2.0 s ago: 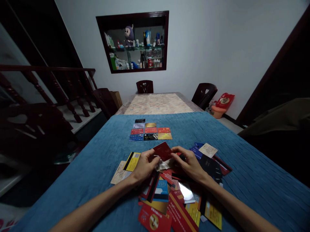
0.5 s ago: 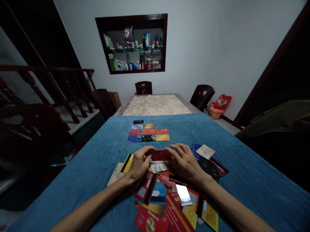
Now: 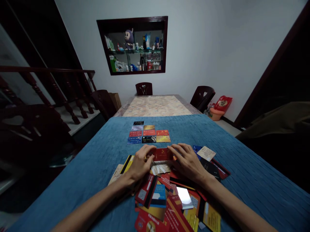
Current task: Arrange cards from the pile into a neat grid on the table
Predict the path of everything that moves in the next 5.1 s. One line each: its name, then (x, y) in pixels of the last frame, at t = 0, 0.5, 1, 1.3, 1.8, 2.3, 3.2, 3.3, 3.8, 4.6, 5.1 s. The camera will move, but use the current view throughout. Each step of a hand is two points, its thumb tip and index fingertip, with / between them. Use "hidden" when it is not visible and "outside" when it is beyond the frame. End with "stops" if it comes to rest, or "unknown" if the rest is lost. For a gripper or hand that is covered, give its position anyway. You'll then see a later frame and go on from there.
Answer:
red card with gold print: (162, 154) (164, 146) (164, 130) (163, 129) (164, 132) stops
left hand: (152, 156)/(157, 150) (157, 152)/(163, 142) (158, 134)/(160, 133) (158, 132)/(160, 131) (157, 134)/(160, 133) (157, 133)/(160, 134) (158, 135)/(161, 133) (157, 137)/(161, 134) (155, 156)/(161, 150) (156, 171)/(163, 163) (156, 171)/(162, 167)
right hand: (172, 157)/(167, 148) (172, 151)/(168, 141) (170, 134)/(167, 130) (169, 132)/(166, 129) (169, 134)/(166, 132) (169, 135)/(166, 133) (170, 133)/(166, 131) (170, 133)/(166, 131) (168, 149)/(165, 146) (164, 180)/(165, 170) (167, 173)/(165, 173)

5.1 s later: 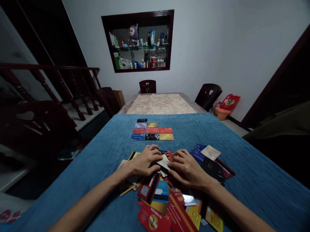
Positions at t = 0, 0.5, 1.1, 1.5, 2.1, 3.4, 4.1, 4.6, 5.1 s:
black card with pale back: (165, 162) (165, 155) (164, 156) (164, 155) (164, 153) (152, 134) (152, 137) stops
left hand: (159, 167)/(164, 164) (156, 158)/(164, 156) (155, 157)/(164, 154) (155, 156)/(163, 153) (155, 153)/(163, 149) (147, 138)/(150, 130) (147, 141)/(150, 137) stops
right hand: (170, 170)/(168, 170) (174, 159)/(168, 156) (174, 157)/(169, 153) (173, 160)/(168, 151) (172, 158)/(168, 148) (158, 137)/(154, 129) (158, 141)/(156, 136) stops

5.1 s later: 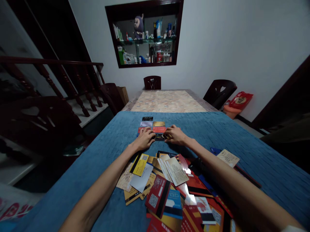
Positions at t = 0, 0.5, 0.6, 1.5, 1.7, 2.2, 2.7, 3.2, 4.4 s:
yellow-gold card with black stripe: (140, 164) (140, 164) (140, 164) (140, 164) (140, 164) (146, 177) (144, 173) (148, 164) (149, 161)
left hand: (154, 140)/(157, 137) (154, 140)/(156, 138) (154, 140)/(156, 137) (143, 154)/(148, 154) (144, 157)/(149, 156) (142, 175)/(148, 164) (142, 178)/(147, 166) (139, 162)/(144, 160) (141, 156)/(144, 155)
right hand: (165, 142)/(163, 137) (165, 142)/(163, 136) (165, 142)/(163, 137) (138, 183)/(139, 169) (142, 188)/(146, 176) (151, 190)/(149, 175) (153, 172)/(153, 174) (160, 160)/(153, 156) (159, 162)/(153, 153)

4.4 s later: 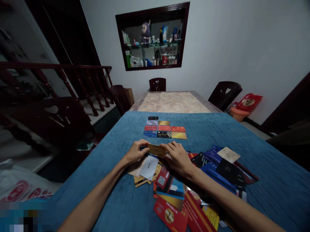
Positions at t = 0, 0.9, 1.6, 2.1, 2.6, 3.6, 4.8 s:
yellow-gold card with black stripe: (156, 150) (157, 146) (159, 144) (175, 127) (178, 121) stops
left hand: (148, 149)/(151, 148) (149, 147)/(152, 139) (153, 149)/(157, 137) (169, 133)/(171, 124) (172, 124)/(173, 122) (174, 124)/(177, 123) (174, 126)/(178, 124)
right hand: (164, 155)/(159, 147) (165, 150)/(161, 141) (167, 148)/(163, 138) (181, 132)/(177, 124) (184, 125)/(179, 121) (182, 124)/(179, 123) (186, 125)/(181, 123)

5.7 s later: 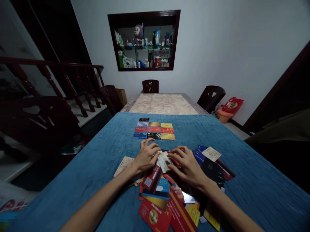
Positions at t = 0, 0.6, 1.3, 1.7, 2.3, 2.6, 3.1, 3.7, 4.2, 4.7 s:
black card with pale back: (165, 162) (165, 163) (166, 161) (169, 154) (172, 152) (170, 154) (167, 154) (165, 152) (163, 150) (159, 137)
left hand: (159, 153)/(162, 153) (161, 158)/(166, 159) (156, 158)/(166, 157) (158, 156)/(167, 153) (158, 154)/(164, 149) (159, 153)/(164, 152) (158, 150)/(163, 149) (157, 150)/(162, 145) (154, 155)/(160, 142) (151, 144)/(156, 133)
right hand: (169, 164)/(166, 158) (167, 175)/(165, 166) (170, 169)/(165, 169) (180, 155)/(174, 153) (182, 151)/(181, 150) (180, 153)/(178, 151) (174, 158)/(172, 147) (172, 157)/(171, 147) (171, 154)/(168, 144) (166, 143)/(163, 132)

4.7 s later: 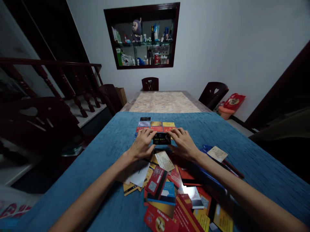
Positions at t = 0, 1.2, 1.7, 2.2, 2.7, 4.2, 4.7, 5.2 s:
black card with pale back: (162, 138) (156, 135) (156, 135) (156, 136) stops
silvery white card: (139, 175) (139, 175) (139, 175) (139, 175) (139, 175) (141, 171) (146, 156) (150, 155)
left hand: (154, 145)/(159, 133) (151, 139)/(153, 134) (150, 139)/(153, 135) (150, 139)/(154, 136) (147, 157)/(146, 152) (142, 160)/(140, 160) (143, 149)/(140, 150) (145, 150)/(145, 153)
right hand: (169, 143)/(166, 133) (162, 140)/(160, 135) (162, 140)/(160, 135) (162, 140)/(161, 135) (160, 144)/(158, 139) (149, 166)/(145, 159) (152, 156)/(149, 152) (156, 152)/(153, 154)

